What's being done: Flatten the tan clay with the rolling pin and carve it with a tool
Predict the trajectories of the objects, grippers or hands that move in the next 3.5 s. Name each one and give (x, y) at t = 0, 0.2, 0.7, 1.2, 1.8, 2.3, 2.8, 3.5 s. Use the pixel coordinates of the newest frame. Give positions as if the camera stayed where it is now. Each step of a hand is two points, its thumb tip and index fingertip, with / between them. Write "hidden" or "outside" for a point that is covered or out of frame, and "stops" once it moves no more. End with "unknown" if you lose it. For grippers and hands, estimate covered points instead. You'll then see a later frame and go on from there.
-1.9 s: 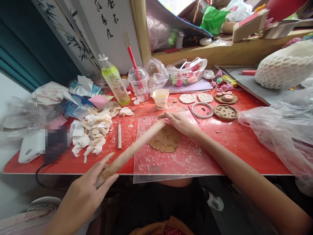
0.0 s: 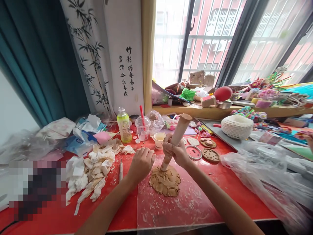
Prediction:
wooden rolling pin: (176, 140) (184, 136) (169, 155) (151, 144) (179, 129) (167, 130) (167, 127) (178, 121)
left hand: (153, 155)/(153, 154) (153, 154)/(152, 154) (162, 165)/(163, 153) (143, 146)/(137, 146) (142, 141)/(146, 142) (147, 143)/(150, 146) stops
right hand: (163, 145)/(166, 146) (178, 136)/(181, 139) (178, 131)/(181, 139) (167, 138)/(173, 140) (171, 135)/(170, 138) (164, 141)/(165, 145) (162, 145)/(162, 147) (160, 146)/(162, 148)

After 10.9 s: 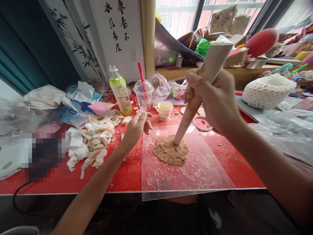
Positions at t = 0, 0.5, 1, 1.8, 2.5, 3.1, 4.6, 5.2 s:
wooden rolling pin: (201, 90) (201, 90) (201, 81) (198, 90) (209, 73) (221, 62) (200, 100) (189, 97)
left hand: (147, 113)/(151, 117) (147, 113)/(151, 118) (147, 113)/(151, 118) (147, 113)/(149, 120) (148, 114)/(151, 120) (149, 114)/(152, 121) (154, 128)/(154, 130) (153, 128)/(154, 130)
right hand: (187, 70)/(197, 82) (183, 84)/(191, 94) (182, 78)/(190, 93) (180, 82)/(189, 92) (185, 73)/(197, 89) (193, 51)/(207, 77) (181, 109)/(191, 118) (166, 103)/(179, 115)

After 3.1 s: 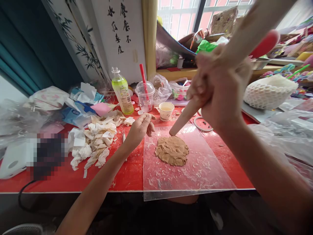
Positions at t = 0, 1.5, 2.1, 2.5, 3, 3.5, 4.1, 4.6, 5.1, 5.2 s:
wooden rolling pin: (221, 67) (200, 102) (190, 99) (174, 97) (178, 100) (170, 97) (174, 86) (172, 91) (166, 98) (172, 87)
left hand: (151, 115)/(154, 121) (155, 129)/(156, 130) stops
right hand: (194, 56)/(207, 80) (182, 111)/(192, 119) (168, 105)/(181, 116) (156, 110)/(168, 119) (158, 116)/(169, 123) (153, 109)/(163, 117) (154, 103)/(163, 110) (154, 107)/(164, 113) (151, 123)/(158, 127) (154, 111)/(163, 116)

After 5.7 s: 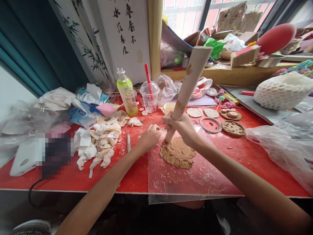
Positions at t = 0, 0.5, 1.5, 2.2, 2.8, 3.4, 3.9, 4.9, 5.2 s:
wooden rolling pin: (185, 95) (184, 94) (212, 78) (176, 95) (181, 91) (178, 94) (177, 94) (215, 78) (201, 81)
right hand: (162, 119)/(169, 125) (162, 113)/(171, 120) (181, 75)/(198, 92) (158, 121)/(168, 126) (160, 120)/(169, 128) (156, 117)/(167, 123) (160, 110)/(170, 118) (181, 87)/(194, 98) (174, 100)/(185, 108)

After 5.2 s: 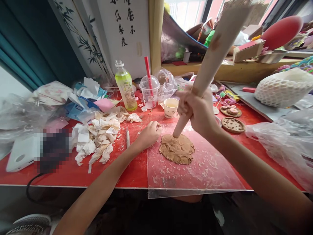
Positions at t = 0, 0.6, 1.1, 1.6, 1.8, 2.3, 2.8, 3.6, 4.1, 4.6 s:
wooden rolling pin: (205, 74) (204, 71) (205, 77) (206, 80) (237, 63) (228, 66) (251, 61) (220, 88) (238, 63) (253, 54)
right hand: (176, 94)/(188, 103) (177, 85)/(189, 95) (178, 94)/(188, 102) (181, 96)/(190, 103) (205, 65)/(217, 77) (201, 64)/(217, 74) (228, 47)/(243, 59) (197, 90)/(206, 97) (193, 86)/(203, 96) (209, 58)/(223, 73)

